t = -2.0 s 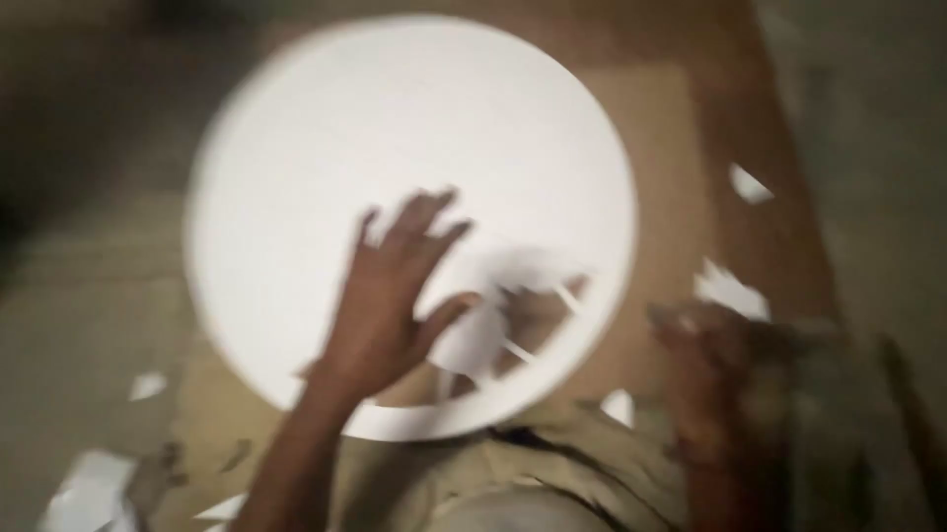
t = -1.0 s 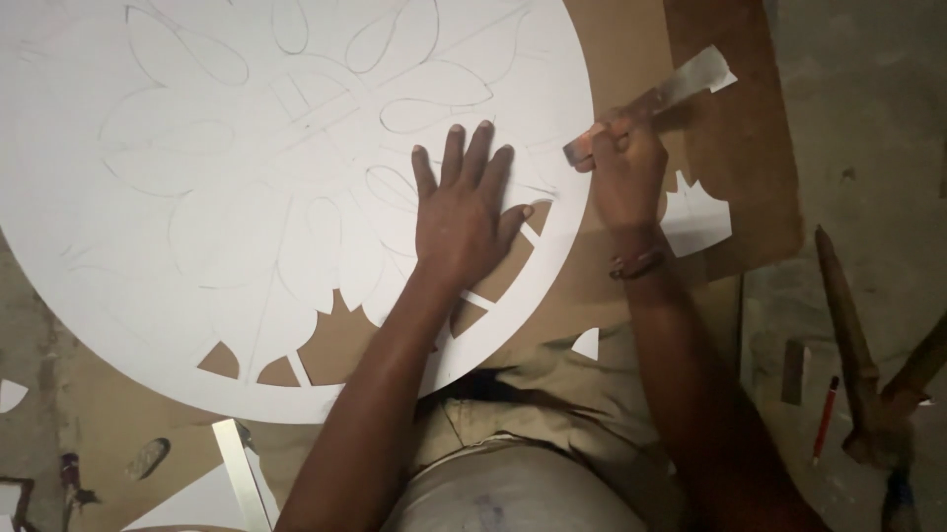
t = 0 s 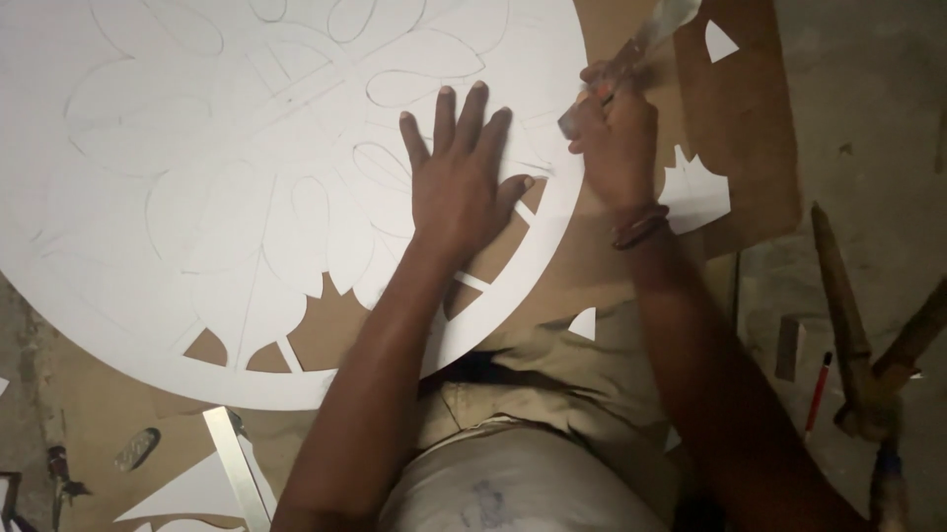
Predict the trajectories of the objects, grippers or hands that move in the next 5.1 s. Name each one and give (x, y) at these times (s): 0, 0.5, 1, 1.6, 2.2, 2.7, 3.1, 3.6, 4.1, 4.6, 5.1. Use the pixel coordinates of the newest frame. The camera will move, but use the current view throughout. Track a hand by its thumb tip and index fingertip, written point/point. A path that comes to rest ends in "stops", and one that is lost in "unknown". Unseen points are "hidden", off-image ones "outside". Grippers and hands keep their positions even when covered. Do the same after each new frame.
large white paper disc with floral pattern: (281, 92) (281, 92) (281, 92) (281, 92) (281, 92) (281, 92) (281, 92) (293, 115) (324, 129) (319, 149) (322, 144)
flat metal cutting knife: (627, 61) (612, 71) (609, 78) (608, 86) (608, 92) (612, 100) (611, 105) (705, 101) (604, 150) (601, 146) (619, 148)
left hand: (525, 184)/(500, 111) (528, 183)/(502, 108) (526, 181)/(501, 108) (525, 183)/(499, 109) (525, 184)/(499, 109) (525, 182)/(499, 108) (525, 184)/(500, 108) (511, 196)/(488, 117) (455, 239)/(447, 150) (469, 242)/(441, 160) (482, 242)/(499, 201)
right hand: (589, 99)/(584, 74) (590, 97)/(582, 84) (587, 97)/(581, 97) (590, 109)/(581, 105) (585, 114)/(579, 107) (581, 123)/(579, 125) (584, 133)/(578, 128) (644, 118)/(657, 105) (548, 178)/(543, 171) (544, 175)/(546, 164) (561, 173)/(561, 159)

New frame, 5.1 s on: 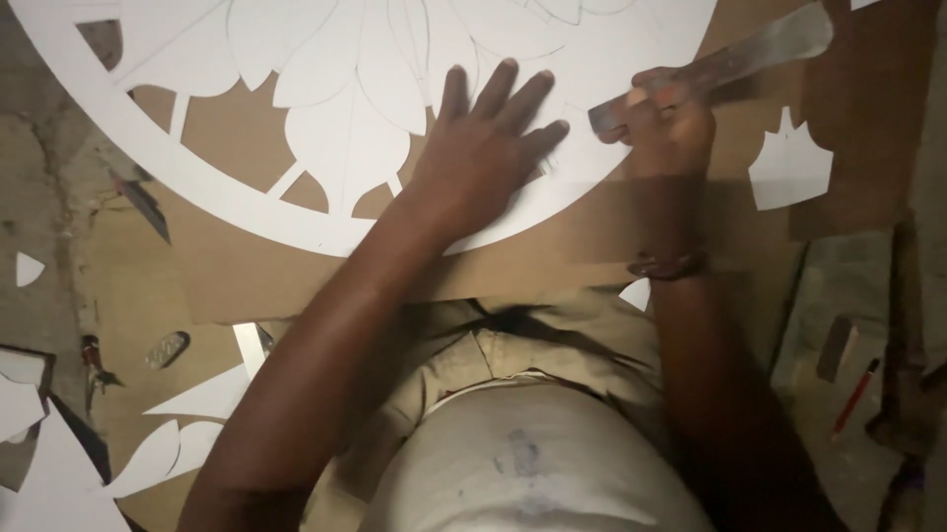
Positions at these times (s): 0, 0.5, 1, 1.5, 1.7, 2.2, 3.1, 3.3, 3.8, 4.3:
large white paper disc with floral pattern: (377, 30) (384, 20) outside (546, 27) stops
flat metal cutting knife: (710, 72) (661, 29) (599, 87) (490, 58) (480, 60) (476, 60) (431, 72) (432, 74) (438, 77) (448, 83)
left hand: (534, 167)/(559, 123) (484, 156)/(506, 90) (396, 109)/(380, 35) (443, 188)/(373, 110) (444, 189)/(373, 109) (443, 191)/(374, 112) stops
right hand: (636, 96)/(638, 81) (621, 52)/(633, 46) (540, 128)/(537, 121) (451, 109)/(447, 97) (446, 113)/(444, 100) (444, 116)/(443, 103) (434, 119)/(449, 111) (434, 119)/(450, 111) (446, 124)/(456, 120) (453, 134)/(463, 132)

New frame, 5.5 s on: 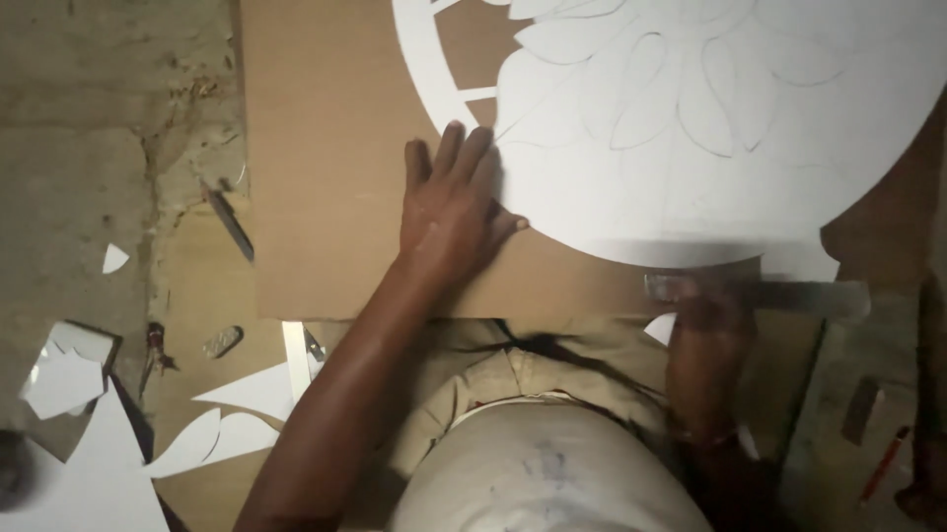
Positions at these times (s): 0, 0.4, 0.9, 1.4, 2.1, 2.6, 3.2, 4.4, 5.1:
large white paper disc with floral pattern: (681, 44) (673, 53) (700, 50) (669, 73) (602, 106) (527, 109) (530, 123) stops
flat metal cutting knife: (756, 294) (754, 258) (787, 310) (794, 314) (820, 334) (826, 272) (626, 228) (606, 233) (618, 224)
left hand: (524, 226)/(493, 154) (528, 230)/(492, 154) (548, 198)/(518, 133) (538, 247)/(510, 186) (515, 336)/(515, 277) (526, 332)/(517, 272) (529, 328)/(515, 271) stops
right hand: (688, 287)/(680, 292) (690, 253)/(687, 248) (721, 317)/(719, 297) (743, 321)/(732, 293) (745, 361)/(747, 335) (788, 260)/(765, 255) (572, 250)/(566, 251) (570, 267)/(578, 272) (576, 263)/(576, 254)

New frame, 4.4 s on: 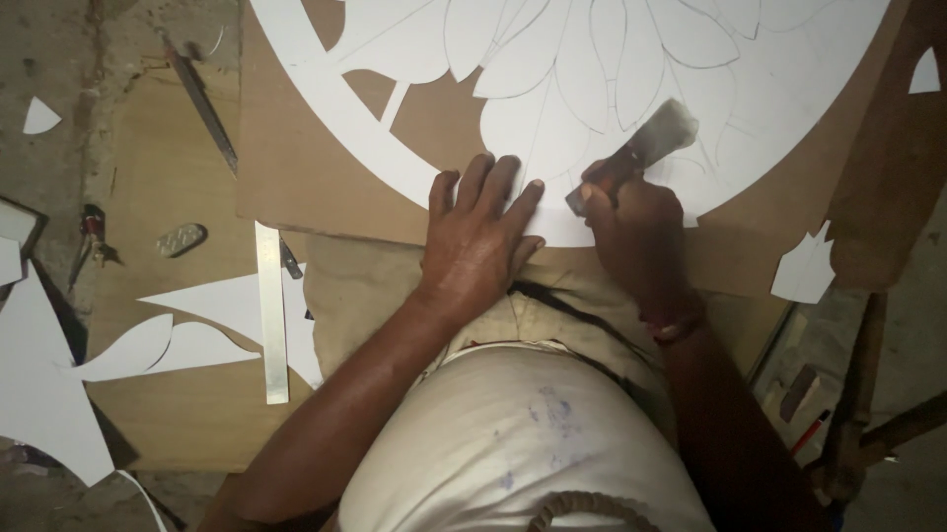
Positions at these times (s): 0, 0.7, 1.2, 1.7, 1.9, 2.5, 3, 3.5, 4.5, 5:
large white paper disc with floral pattern: (574, 30) (574, 30) (574, 30) (574, 30) outside outside outside outside stops
flat metal cutting knife: (633, 157) (648, 149) (668, 154) (682, 176) (730, 220) (751, 186) (767, 163) (806, 142) (745, 52) (686, 32)
small triangular white paper cutout: hidden hidden (552, 194) (592, 259) (609, 287) hidden hidden hidden hidden hidden
left hand: (538, 247)/(536, 185) (538, 244)/(539, 183) (547, 239)/(539, 181) (564, 290)/(568, 269) (509, 267)/(511, 207) (526, 267)/(526, 201) (624, 341)/(658, 257) (683, 283)/(719, 227) (587, 190)/(591, 88) (580, 190)/(586, 93)
right hand: (590, 190)/(594, 197) (597, 186)/(595, 179) (607, 186)/(596, 183) (625, 189)/(616, 182) (659, 212)/(645, 206) (692, 175)/(667, 183) (707, 155)/(702, 147) (721, 140)/(725, 124) (687, 75)/(684, 69) (664, 72)/(653, 69)

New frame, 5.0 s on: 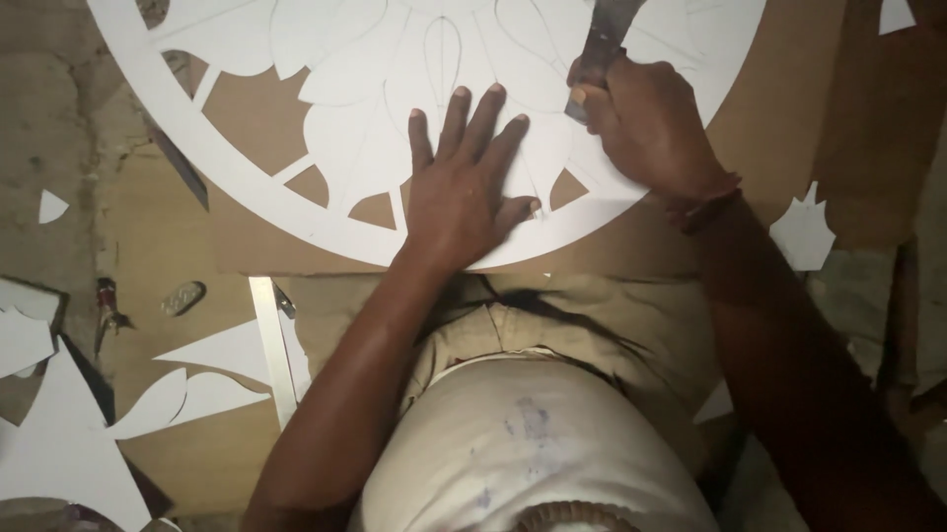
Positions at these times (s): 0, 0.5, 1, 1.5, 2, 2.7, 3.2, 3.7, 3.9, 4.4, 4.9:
large white paper disc with floral pattern: (429, 37) (429, 37) (429, 37) (429, 37) (429, 37) (429, 37) (419, 26) (479, 39) outside stops
flat metal cutting knife: (599, 44) (616, 50) (631, 60) (644, 72) (657, 83) (656, 94) (699, 129) (621, 139) (619, 143) (611, 151) (602, 156)
left hand: (532, 209)/(518, 118) (531, 211)/(516, 117) (531, 211)/(517, 117) (532, 209)/(519, 116) (533, 210)/(519, 115) (530, 207)/(518, 114) (540, 200)/(514, 115) (501, 207)/(498, 117) (501, 210)/(495, 119) (478, 218)/(463, 145) (414, 185)/(360, 100)
right hand: (585, 86)/(578, 84) (591, 93)/(592, 97) (599, 100)/(598, 102) (602, 110)/(601, 107) (609, 125)/(612, 123) (603, 133)/(601, 126) (615, 140)/(609, 135) (565, 166)/(562, 155) (563, 171)/(558, 162) (562, 172)/(550, 167) (556, 177)/(549, 171)

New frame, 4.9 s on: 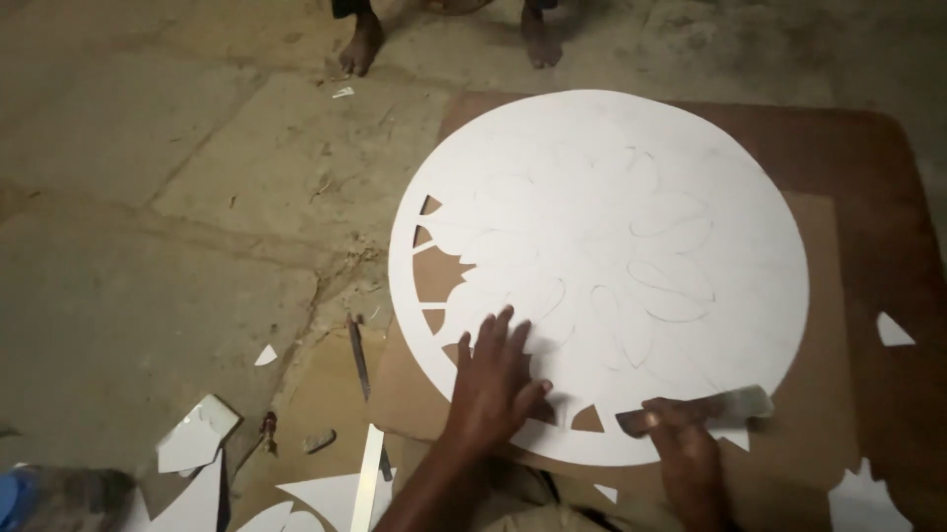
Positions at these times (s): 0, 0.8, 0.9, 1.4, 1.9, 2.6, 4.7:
left hand: (541, 391)/(521, 327) (569, 420)/(551, 362) (568, 420)/(549, 362) (569, 421)/(550, 362) (570, 419)/(551, 360) (570, 418)/(551, 360) (435, 320)/(502, 264)

